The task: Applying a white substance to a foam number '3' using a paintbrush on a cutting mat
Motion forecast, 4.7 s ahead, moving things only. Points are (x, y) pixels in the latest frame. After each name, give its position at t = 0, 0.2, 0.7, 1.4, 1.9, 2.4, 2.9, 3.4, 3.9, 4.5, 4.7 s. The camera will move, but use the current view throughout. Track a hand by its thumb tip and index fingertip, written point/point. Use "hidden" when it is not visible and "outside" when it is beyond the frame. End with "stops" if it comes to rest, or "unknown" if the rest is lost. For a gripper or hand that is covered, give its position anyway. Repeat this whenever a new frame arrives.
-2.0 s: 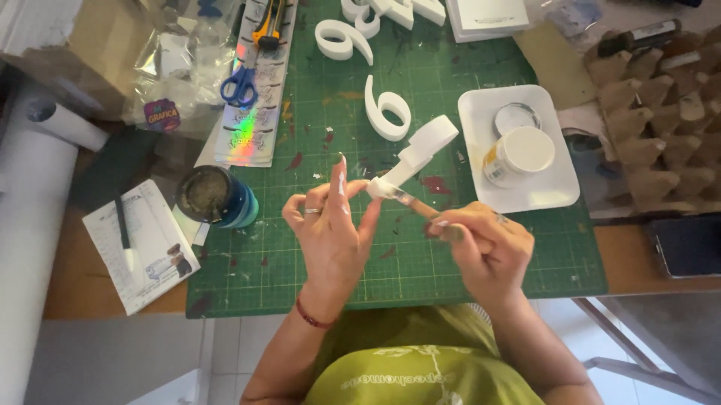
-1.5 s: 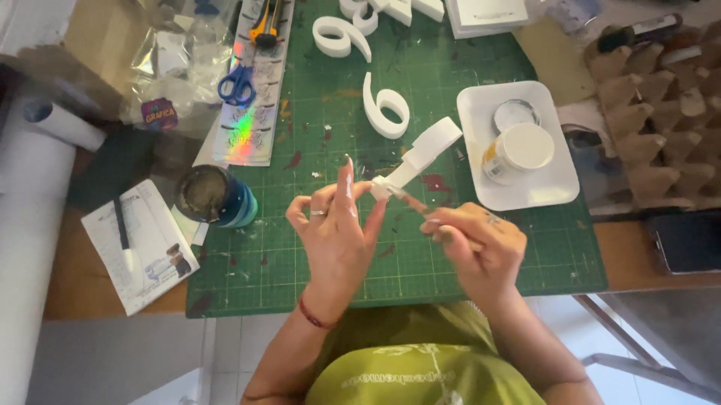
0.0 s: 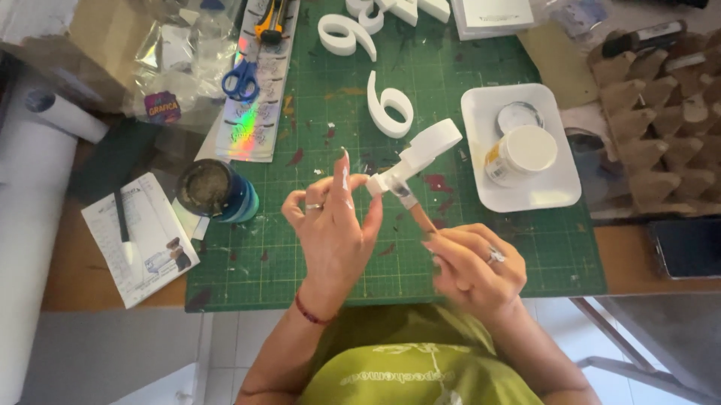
white foam number 3: (415, 156) (418, 161) (410, 169) (419, 180) (419, 179) (420, 194) (418, 200) (426, 202) (430, 207) (429, 197) (431, 191)
wooden-handled paintbrush: (421, 218) (416, 217) (434, 212) (446, 187) (453, 185) (425, 148) (414, 151) (416, 151) (419, 151) (520, 135) (587, 147)
left hand: (375, 191)/(342, 157) (374, 193)/(340, 158) (374, 195)/(332, 154) (387, 205)/(337, 159) (384, 205)/(335, 161) (395, 212)/(360, 168) (394, 210)/(363, 174) (398, 210)/(375, 173) (393, 222)/(371, 174) (387, 214)/(363, 169) (391, 210)/(369, 167)
right hand: (438, 253)/(428, 243) (430, 248)/(420, 240) (464, 242)/(445, 241) (498, 178)/(480, 179) (499, 173)/(485, 176) (421, 212)/(420, 185) (414, 210)/(412, 188) (420, 208)/(417, 194) (425, 213)/(424, 197) (523, 181)/(528, 174) (601, 161)/(599, 164)

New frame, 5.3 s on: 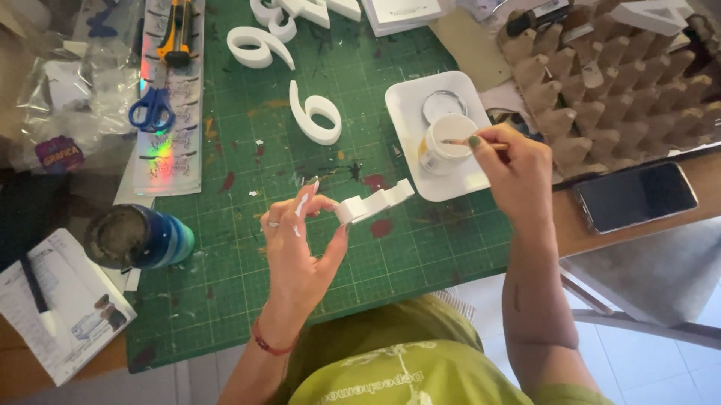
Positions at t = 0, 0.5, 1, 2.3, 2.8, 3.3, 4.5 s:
white foam number 3: (375, 202) (379, 204) (377, 206) (375, 205) (377, 218) (383, 224) (353, 215)
wooden-handled paintbrush: (482, 144) (496, 140) (499, 142) (488, 183) (450, 191) (442, 195) (435, 210)
right hand: (476, 141)/(473, 144) (518, 128)/(504, 138) (506, 137)/(493, 142) (529, 178)/(518, 189) (482, 184)/(475, 187) (467, 187)/(464, 192) (442, 214)/(453, 222)

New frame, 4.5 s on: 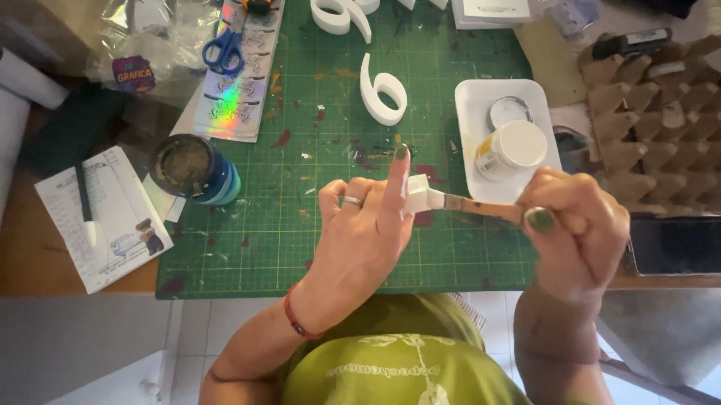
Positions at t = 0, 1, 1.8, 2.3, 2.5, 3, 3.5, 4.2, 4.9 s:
white foam number 3: (418, 194) (423, 188) (408, 174) (410, 183) (442, 191) (419, 188) (405, 190) (414, 180) (429, 202)
wooden-handled paintbrush: (491, 209) (553, 194) (562, 173) (505, 146) (533, 168) (507, 159) (507, 159) (522, 148) (594, 222)
left hand: (402, 198)/(401, 159) (380, 196)/(356, 143) (361, 174)/(364, 158) (390, 198)/(373, 168) (418, 205)/(407, 173) (401, 201)/(387, 170) (388, 208)/(372, 175) (372, 196)/(371, 170) (384, 208)/(379, 183)
right hand: (528, 208)/(532, 220) (633, 204)/(619, 210) (587, 196)/(596, 194) (538, 178)/(554, 153) (570, 201)/(592, 172) (712, 290)/outside (688, 274)/(707, 231) (542, 191)/(545, 159) (654, 237)/(659, 230)

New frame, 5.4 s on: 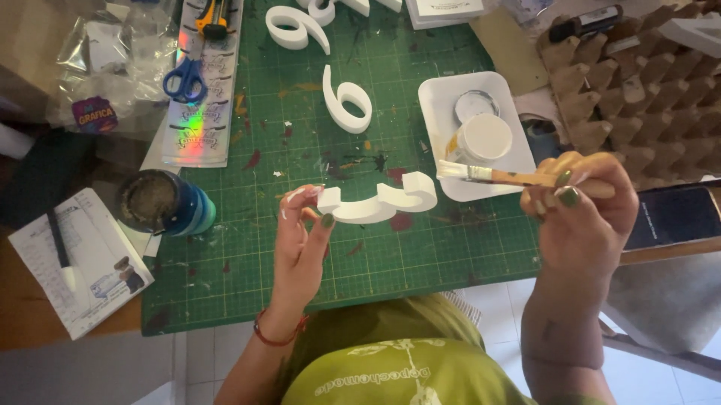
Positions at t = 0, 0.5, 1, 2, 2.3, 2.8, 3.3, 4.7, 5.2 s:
white foam number 3: (379, 200) (363, 187) (368, 179) (372, 180) (368, 176) (369, 175) (352, 158) (359, 152) (356, 149)
wooden-handled paintbrush: (524, 179) (507, 188) (466, 230) (453, 175) (475, 189) (472, 183) (484, 198) (451, 165) (455, 182)
left hand: (324, 217)/(322, 189) (311, 215)/(302, 189) (327, 221)/(324, 198) (332, 219)/(332, 202) (325, 218)/(324, 202) (325, 217)/(326, 203) (307, 195)/(293, 173) (327, 198)/(333, 176) (330, 199)/(336, 180)
right hand: (564, 185)/(563, 188) (538, 190)/(539, 191) (484, 250)/(483, 253) (468, 198)/(473, 191) (505, 203)/(500, 205) (507, 194)/(502, 199) (523, 220)/(517, 226) (493, 168)/(490, 167) (494, 189)/(495, 192)

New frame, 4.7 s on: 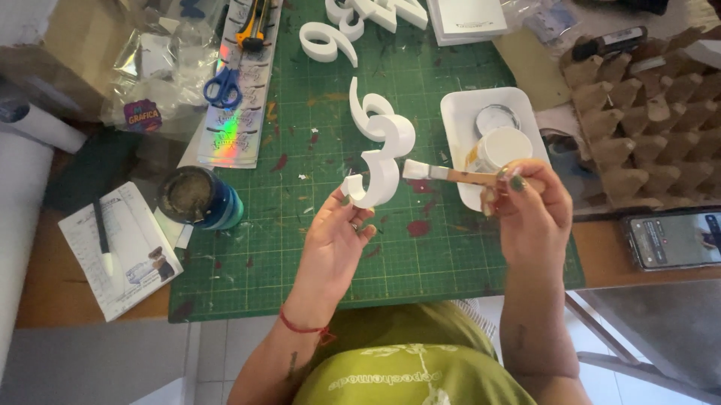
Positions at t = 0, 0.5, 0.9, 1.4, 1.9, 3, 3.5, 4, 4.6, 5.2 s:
white foam number 3: (382, 161) (380, 157) (378, 156) (376, 156) (394, 183) (382, 185) (384, 211) (389, 220) (383, 215) (348, 170)
wooden-handled paintbrush: (471, 178) (473, 194) (459, 220) (443, 230) (514, 178) (501, 160) (509, 176) (494, 193) (509, 206) (500, 199)
left hand: (349, 203)/(356, 183) (352, 204)/(358, 187) (353, 204)/(362, 188) (354, 205)/(364, 189) (352, 212)/(352, 191) (343, 214)/(343, 192) (332, 217)/(337, 195) (332, 221)/(341, 202) (324, 222)/(329, 200) (314, 206)/(309, 182)
right hand: (513, 181)/(511, 180) (514, 201)/(515, 205) (495, 225)/(495, 239) (468, 241)/(465, 248) (599, 192)/(564, 196) (578, 164)/(546, 170) (594, 185)/(564, 187) (559, 180)/(534, 191) (581, 193)/(555, 201) (569, 201)/(545, 209)

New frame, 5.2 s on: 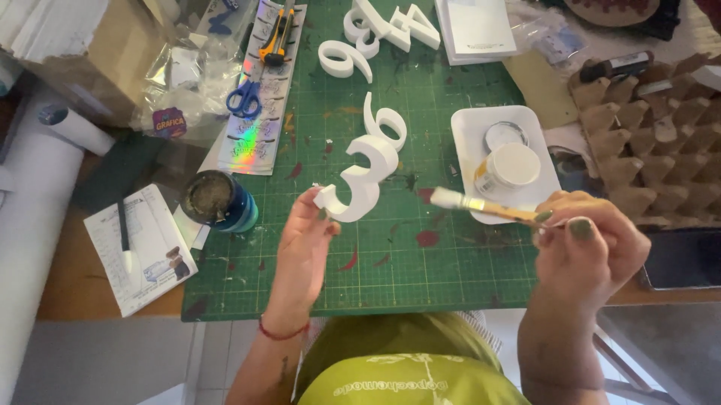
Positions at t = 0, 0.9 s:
white foam number 3: (360, 180) (384, 179)
wooden-handled paintbrush: (507, 211) (476, 168)
left hand: (327, 214)/(323, 191) (354, 212)/(359, 193)
right hand: (575, 215)/(551, 222) (530, 189)/(510, 190)

